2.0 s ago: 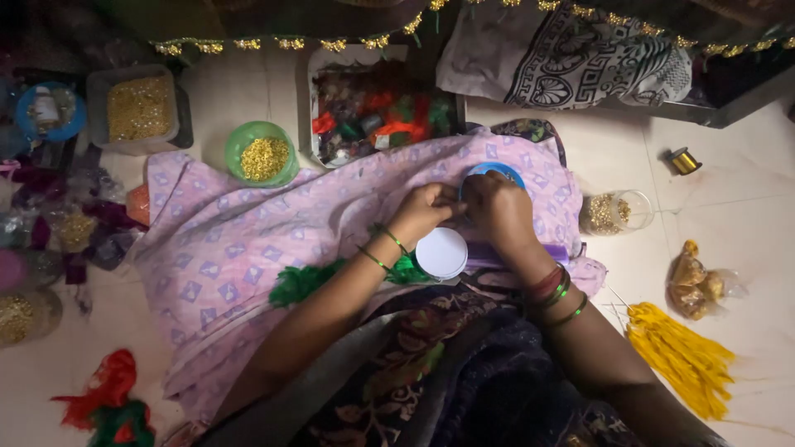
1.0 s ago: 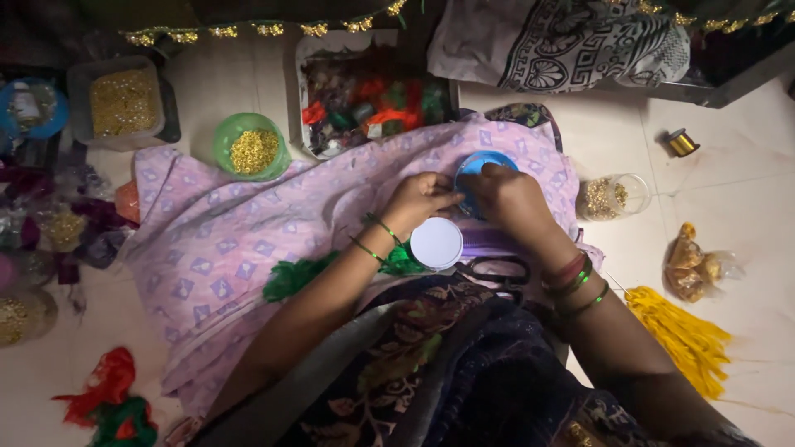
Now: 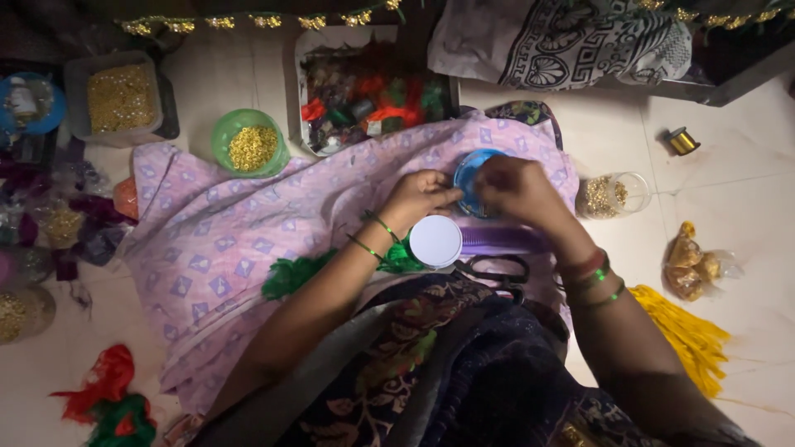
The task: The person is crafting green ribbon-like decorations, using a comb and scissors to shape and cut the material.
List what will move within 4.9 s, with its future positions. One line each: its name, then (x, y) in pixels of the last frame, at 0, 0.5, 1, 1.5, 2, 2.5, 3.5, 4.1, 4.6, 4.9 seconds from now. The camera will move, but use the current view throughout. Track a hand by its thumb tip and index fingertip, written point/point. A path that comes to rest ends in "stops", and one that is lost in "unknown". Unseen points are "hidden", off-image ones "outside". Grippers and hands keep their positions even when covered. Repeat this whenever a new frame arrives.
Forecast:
shallow round blue dish: (483, 183) (490, 192) (488, 191) (487, 192) (491, 187) (497, 193) (494, 190) stops
small handful of gold beads: hidden hidden hidden hidden (515, 200) (686, 176) hidden hidden hidden hidden
right hand: (484, 193)/(480, 183) (483, 221)/(475, 212) (477, 221)/(469, 213) (561, 153)/(533, 168) (578, 150)/(500, 146) (791, 164)/(732, 126) (671, 181)/(669, 173) (581, 211)/(581, 215) (659, 187)/(652, 186) (646, 186)/(638, 182)

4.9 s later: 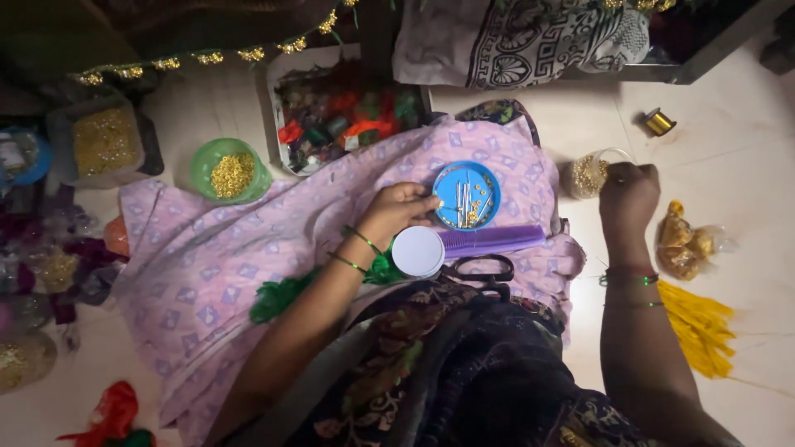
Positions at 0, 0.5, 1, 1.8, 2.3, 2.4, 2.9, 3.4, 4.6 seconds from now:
right hand: (618, 174)/(610, 171) (554, 156)/(551, 149) (483, 194)/(483, 185) (481, 194)/(484, 186) (533, 170)/(534, 163) (534, 177)/(526, 168) (512, 176)/(504, 175) (487, 197)/(479, 187) (465, 203)/(462, 201)

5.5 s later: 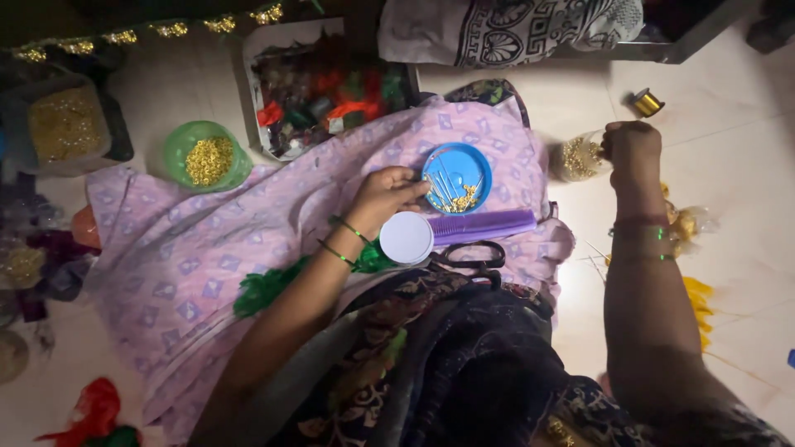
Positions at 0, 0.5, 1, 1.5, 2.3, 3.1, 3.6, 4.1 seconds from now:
left hand: (424, 186)/(422, 179) (423, 187)/(423, 183) (428, 187)/(426, 183) (415, 178)/(398, 160) (309, 158)/(316, 149) (205, 166)/(202, 162) (239, 147)/(241, 147) (436, 193)/(417, 186)
right hand: (614, 127)/(609, 126) (533, 155)/(535, 146) (475, 194)/(482, 192) (481, 174)/(484, 164) (448, 182)/(445, 173) (506, 184)/(502, 174) (472, 200)/(464, 193) (470, 187)/(470, 184)

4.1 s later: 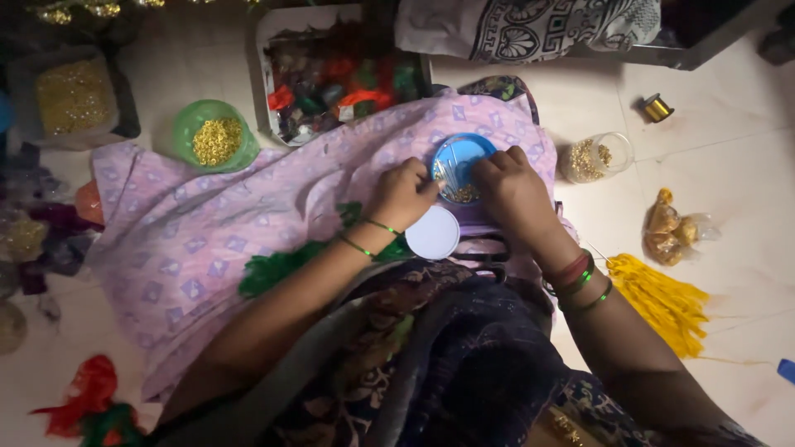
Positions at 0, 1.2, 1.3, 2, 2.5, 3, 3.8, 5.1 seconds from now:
shallow round blue dish: (463, 169) (476, 170) (482, 181) (469, 176) stops
left hand: (444, 186)/(425, 178) (444, 161)/(437, 160) (450, 166)/(445, 161) (443, 163)/(439, 161) stops
right hand: (479, 182)/(480, 179) (602, 141)/(600, 141) (567, 145)/(568, 139) (479, 206)/(467, 195) (473, 204)/(469, 195) (478, 201)/(468, 196) (463, 207)/(461, 198) (465, 195)/(469, 197)

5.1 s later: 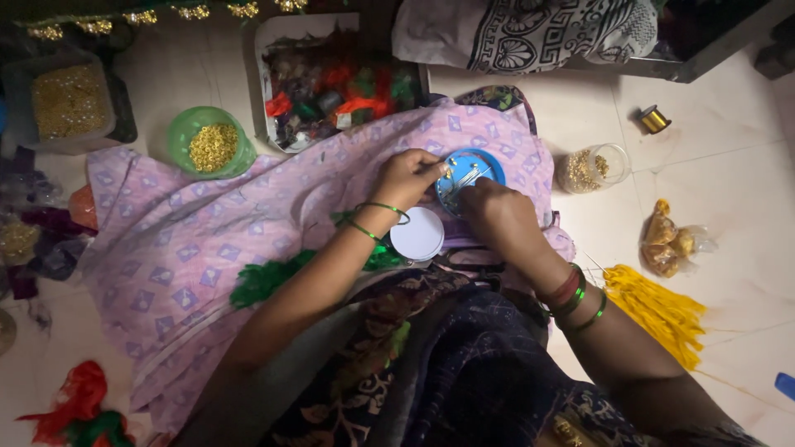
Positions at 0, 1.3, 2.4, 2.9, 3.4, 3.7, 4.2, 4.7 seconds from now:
right hand: (469, 202)/(472, 204) (521, 176)/(516, 175) (465, 189)/(457, 183) (457, 194)/(452, 182) (470, 191)/(469, 187) (493, 181)/(489, 183) (495, 183)/(490, 183) (473, 214)/(465, 206)

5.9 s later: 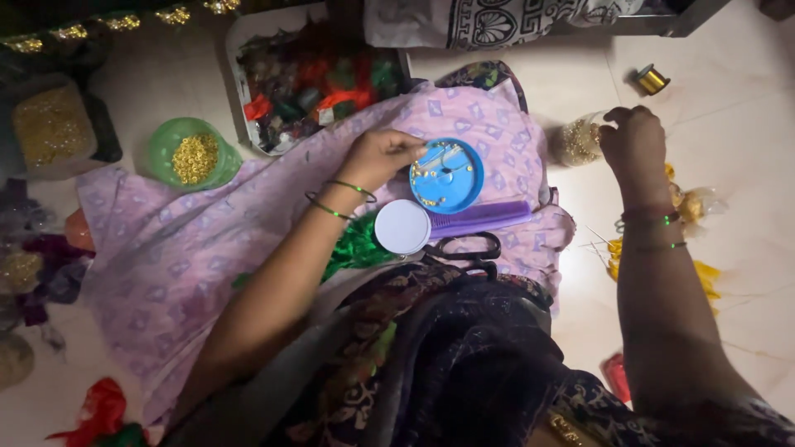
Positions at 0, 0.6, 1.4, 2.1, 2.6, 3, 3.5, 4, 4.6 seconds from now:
right hand: (603, 128)/(605, 122) (472, 172)/(469, 164) (570, 130)/(573, 125) (596, 135)/(597, 133) (479, 188)/(476, 176) (465, 183)/(464, 179) (450, 201)/(443, 196) (458, 195)/(446, 188) (453, 186)/(450, 176)

